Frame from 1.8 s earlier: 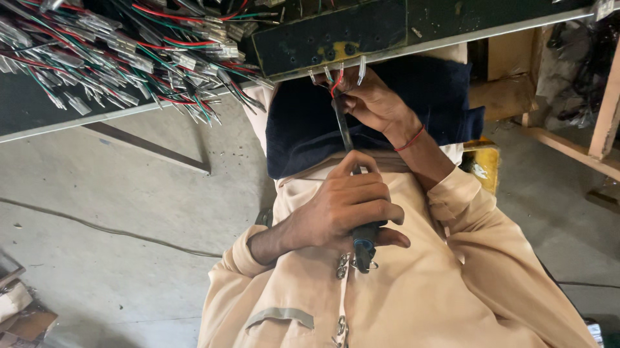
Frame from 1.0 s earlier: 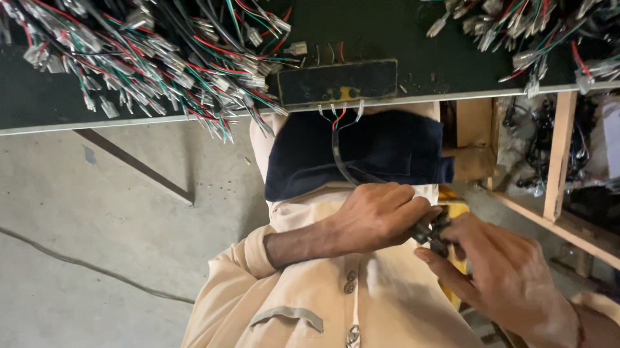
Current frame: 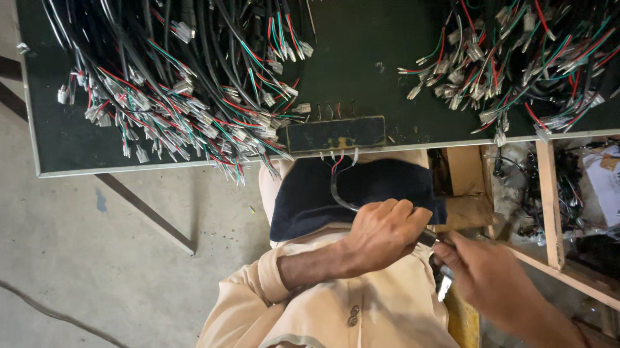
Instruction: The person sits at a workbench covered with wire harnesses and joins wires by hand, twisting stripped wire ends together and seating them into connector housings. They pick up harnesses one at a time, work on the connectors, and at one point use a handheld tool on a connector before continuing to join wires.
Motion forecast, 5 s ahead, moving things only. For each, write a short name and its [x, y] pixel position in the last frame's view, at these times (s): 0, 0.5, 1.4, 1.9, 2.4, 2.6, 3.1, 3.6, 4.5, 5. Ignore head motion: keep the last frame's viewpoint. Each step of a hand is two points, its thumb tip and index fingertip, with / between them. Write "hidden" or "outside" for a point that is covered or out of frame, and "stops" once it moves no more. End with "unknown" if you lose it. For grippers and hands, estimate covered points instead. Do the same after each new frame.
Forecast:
black ignition switch wire harness: [360, 210] [364, 211] [362, 207] [363, 205] [360, 202] [358, 200] [370, 202] [350, 196] [345, 194] [392, 199]
keys on a ring: [445, 276] [453, 247] [450, 247] [451, 234] [447, 234] [460, 232] [487, 239] [419, 219] [421, 212] [434, 183]
left hand: [412, 236]/[417, 223] [425, 232]/[430, 220] [419, 223]/[429, 211] [418, 218]/[425, 213] [424, 217]/[419, 214] [418, 210]/[428, 199] [415, 198]/[414, 189] [416, 199]/[412, 188] [404, 205]/[409, 192] [391, 206]/[400, 179]
right hand: [435, 251]/[445, 248] [458, 262]/[472, 247] [439, 243]/[457, 256] [443, 242]/[461, 246] [460, 244]/[462, 234] [492, 250]/[486, 240] [464, 250]/[482, 222] [436, 236]/[424, 206] [424, 221]/[401, 202] [420, 195]/[416, 161]

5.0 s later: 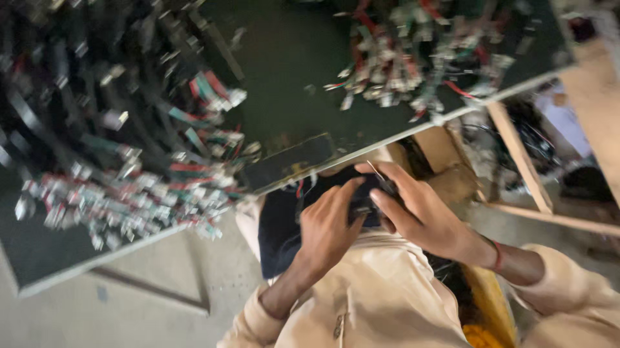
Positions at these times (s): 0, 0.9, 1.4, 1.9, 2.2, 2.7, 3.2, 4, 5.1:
black ignition switch wire harness: [356, 209] [417, 202] [498, 170] [466, 167] [457, 160] [447, 159] [417, 163] [356, 190] [297, 228]
keys on a ring: [384, 184] hidden hidden hidden hidden hidden hidden [375, 180] [362, 206]
left hand: [361, 214]/[358, 187] [318, 200]/[330, 190] [311, 204]/[313, 198] [307, 179]/[314, 174] [308, 179]/[317, 168] [296, 178]/[304, 175] [293, 182]/[300, 179] [349, 201]/[347, 183] [348, 225]/[345, 206]
right hand: [377, 198]/[365, 168] [444, 166]/[423, 169] [562, 142]/[545, 133] [521, 142]/[504, 132] [516, 136]/[494, 119] [488, 130]/[453, 120] [458, 124]/[426, 124] [376, 204]/[376, 187] [368, 211]/[365, 202]

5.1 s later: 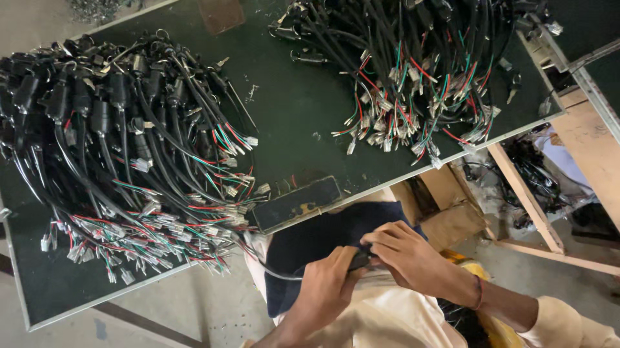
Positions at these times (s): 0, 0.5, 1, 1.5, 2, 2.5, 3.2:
black ignition switch wire harness: [308, 275] [353, 264] [373, 269] [369, 266] [333, 261] [618, 242] outside
keys on a ring: [372, 253] [407, 257] [441, 261] [417, 246] [398, 235] [513, 281] outside
left hand: [359, 272]/[355, 253] [406, 270]/[400, 255] [430, 277]/[425, 263] [431, 275]/[425, 258] [388, 256]/[378, 242] [377, 238]/[376, 214] [358, 186]/[358, 192]
right hand: [378, 258]/[374, 249] [416, 262]/[420, 255] [441, 268]/[447, 266] [437, 259]/[439, 261] [400, 225]/[397, 225] [610, 236]/[602, 232] outside

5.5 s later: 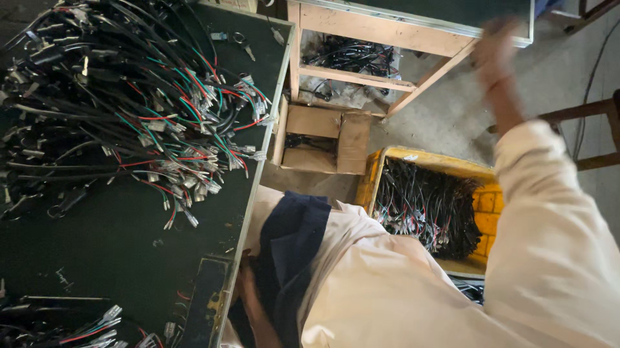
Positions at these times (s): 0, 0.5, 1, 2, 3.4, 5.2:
navy blue cloth: [286, 259] [287, 258] [286, 262] [285, 257] [277, 267] [277, 303]
left hand: [237, 228]/[248, 227] [237, 234]/[246, 230] [238, 237]/[243, 233] [242, 238]/[244, 234] [325, 285]/[312, 258] outside
right hand: outside [321, 219]/[311, 197] [318, 216]/[311, 206] [320, 208]/[323, 202] [307, 266]/[299, 256] unknown

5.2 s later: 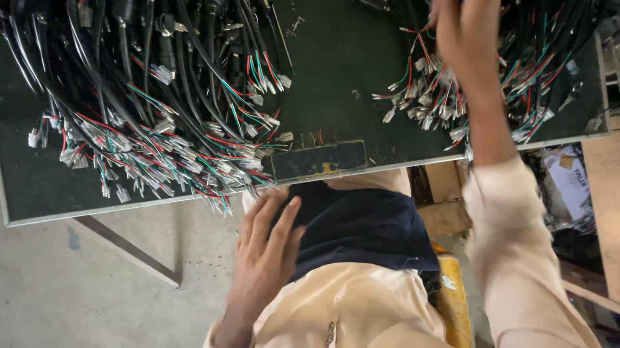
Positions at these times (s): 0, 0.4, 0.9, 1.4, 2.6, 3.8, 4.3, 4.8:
black ignition switch wire harness: hidden [387, 229] [354, 208] [354, 225] [335, 214] [343, 206] [336, 211] [341, 212]
left hand: [300, 230]/[296, 205] [355, 216]/[368, 191] [347, 206]/[356, 208] [345, 216]/[344, 219] [325, 200]/[330, 203] [334, 187]/[333, 193] [326, 189]/[329, 193] [332, 185]/[333, 192]

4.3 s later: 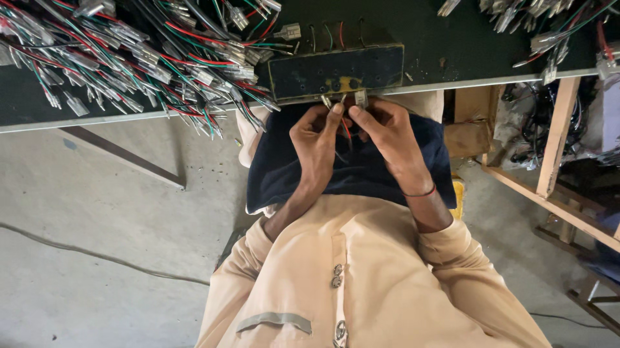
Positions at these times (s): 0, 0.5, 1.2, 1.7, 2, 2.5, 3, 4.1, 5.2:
left hand: [338, 108]/[341, 113] [346, 103]/[346, 111] [348, 116]/[351, 120] [346, 112]/[348, 113] [350, 111]/[352, 113] [348, 115]/[352, 115] [345, 106]/[348, 107] [337, 109]/[333, 120] [332, 106]/[330, 110]
right hand: [354, 111]/[350, 115] [356, 114]/[353, 116] [356, 101]/[347, 108] [354, 99]/[347, 110] [355, 102]/[348, 107] [355, 101]/[352, 107] [356, 103]/[351, 110] [350, 109]/[345, 108] [342, 118]/[338, 120]

